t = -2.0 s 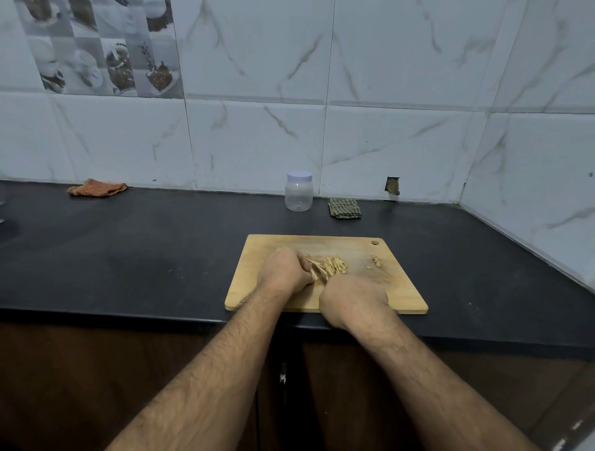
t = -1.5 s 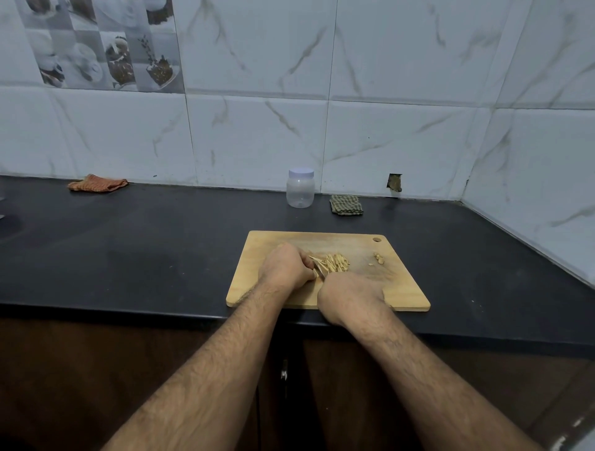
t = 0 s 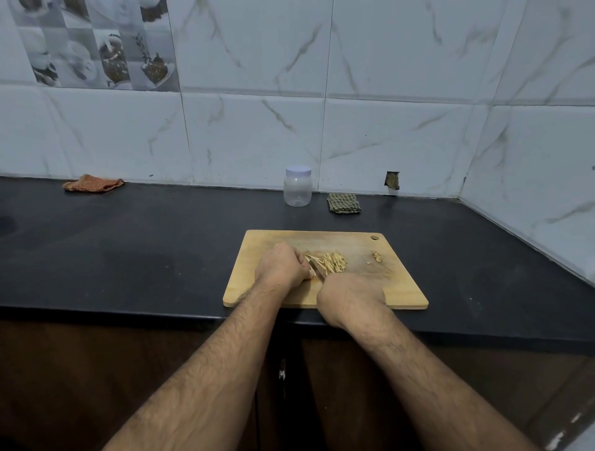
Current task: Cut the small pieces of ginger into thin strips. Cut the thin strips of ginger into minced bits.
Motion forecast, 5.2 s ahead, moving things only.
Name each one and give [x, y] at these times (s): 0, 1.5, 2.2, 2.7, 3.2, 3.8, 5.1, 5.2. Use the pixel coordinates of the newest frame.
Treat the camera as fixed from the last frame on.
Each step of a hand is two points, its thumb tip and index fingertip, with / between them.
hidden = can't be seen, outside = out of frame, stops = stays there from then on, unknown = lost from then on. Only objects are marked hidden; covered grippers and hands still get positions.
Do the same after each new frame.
small kitchen knife: [318, 272] [328, 274] [320, 278] [320, 279] [318, 268] [321, 258] [314, 258] [314, 259]
small ginger chunk: hidden hidden hidden hidden [284, 248] [284, 248] [294, 258] [293, 258]
left hand: [310, 271]/[307, 275] [307, 270]/[306, 274] [310, 269]/[303, 272] [305, 268]/[301, 267] [283, 255]/[291, 263] [265, 244]/[262, 234] [296, 260]/[293, 250] [294, 261]/[293, 249]
right hand: [334, 297]/[331, 296] [342, 301]/[339, 296] [336, 307]/[334, 298] [335, 298]/[334, 295] [333, 279]/[335, 285] [333, 271]/[335, 282] [321, 269]/[325, 277] [321, 270]/[324, 278]

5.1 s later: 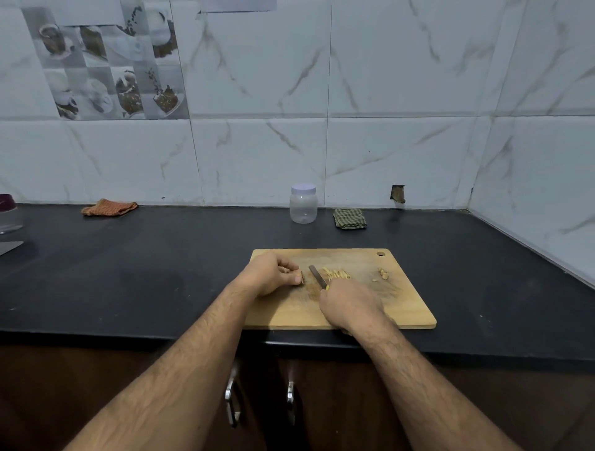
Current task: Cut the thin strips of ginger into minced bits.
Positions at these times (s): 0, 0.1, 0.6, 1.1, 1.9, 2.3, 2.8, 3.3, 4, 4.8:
small kitchen knife: [319, 278] [319, 278] [311, 276] [304, 276] [304, 276] [302, 275] [306, 282] [313, 293] [302, 277] [300, 277]
left hand: [301, 279]/[299, 270] [300, 280]/[298, 269] [301, 280]/[298, 272] [302, 279]/[295, 283] [300, 279]/[293, 286] [300, 278]/[298, 275] [302, 279]/[296, 285] [301, 277]/[295, 285] [300, 277]/[299, 279] [300, 277]/[298, 281]
right hand: [327, 289]/[330, 296] [326, 290]/[330, 298] [318, 288]/[323, 293] [314, 285]/[317, 287] [313, 284]/[315, 286] [311, 284]/[311, 286] [316, 294]/[313, 277] [327, 313]/[327, 314] [314, 289]/[315, 290] [311, 289]/[312, 290]

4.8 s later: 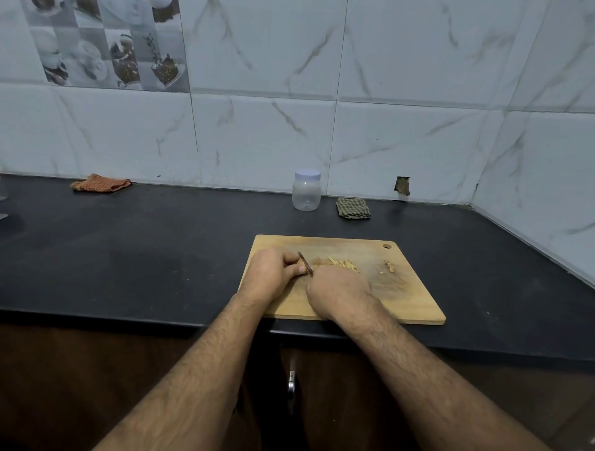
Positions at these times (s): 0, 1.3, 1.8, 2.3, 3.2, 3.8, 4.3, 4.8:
small kitchen knife: [307, 265] [313, 267] [306, 265] [303, 263] [319, 279] [305, 265] [301, 264] [313, 284]
right hand: [318, 279]/[318, 279] [326, 284]/[326, 284] [322, 286]/[320, 281] [314, 276]/[315, 272] [331, 298]/[331, 300] [319, 283]/[319, 283] [313, 276]/[313, 271] [328, 308]/[328, 304]

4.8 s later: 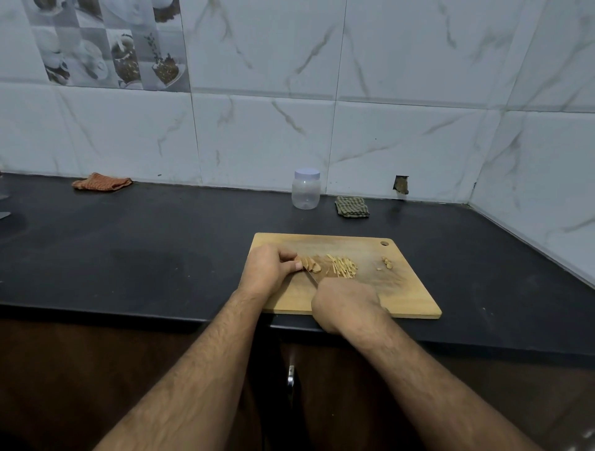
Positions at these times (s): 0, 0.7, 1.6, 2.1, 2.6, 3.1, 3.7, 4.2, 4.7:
small kitchen knife: [312, 280] [305, 263] [303, 263] [313, 278] [308, 261] [304, 262] [305, 260] [304, 266] [317, 280]
left hand: [301, 262]/[302, 266] [293, 256]/[298, 252] [295, 258]/[296, 254] stops
right hand: [327, 303]/[327, 299] [316, 279]/[317, 281] [317, 270]/[317, 273] [328, 294]/[328, 294] [320, 283]/[320, 282] [317, 279]/[317, 277] [319, 274]/[318, 274] [313, 271]/[314, 271] [333, 304]/[333, 302]

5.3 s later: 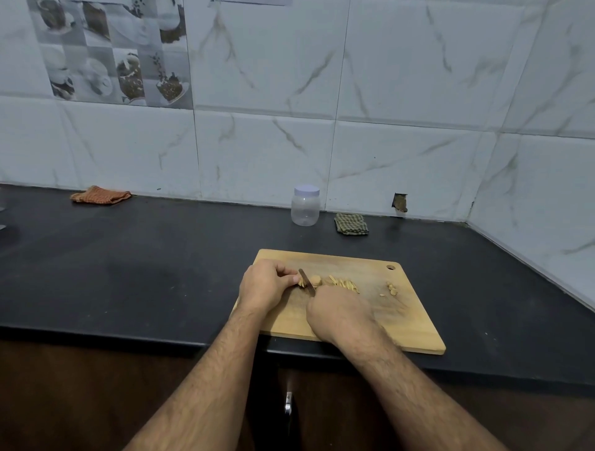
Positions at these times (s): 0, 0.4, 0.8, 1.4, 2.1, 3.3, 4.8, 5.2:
right hand: [319, 299]/[320, 302] [319, 300]/[318, 298] [317, 293]/[318, 294] [319, 306]/[320, 305] [323, 307]/[325, 309] [319, 295]/[320, 295] [327, 313]/[327, 312] [320, 306]/[319, 305]

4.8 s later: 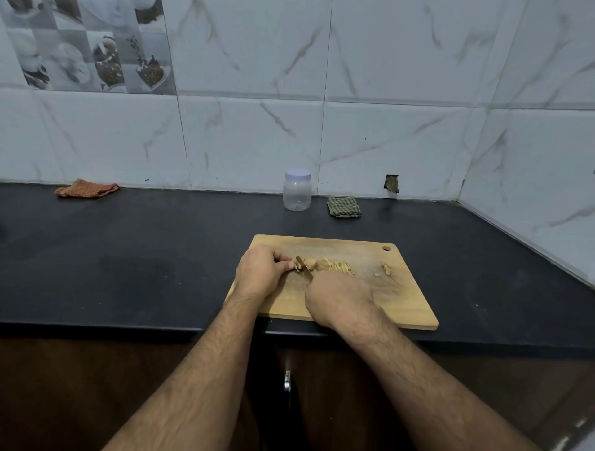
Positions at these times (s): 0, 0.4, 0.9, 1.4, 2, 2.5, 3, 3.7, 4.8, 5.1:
right hand: [322, 292]/[321, 292] [315, 287]/[314, 286] [315, 286]/[315, 285] [313, 282]/[314, 281] [313, 285]/[313, 281] [320, 287]/[321, 291] [314, 282]/[314, 285] [313, 284]/[313, 283] [315, 302]/[315, 292] [322, 299]/[320, 295]

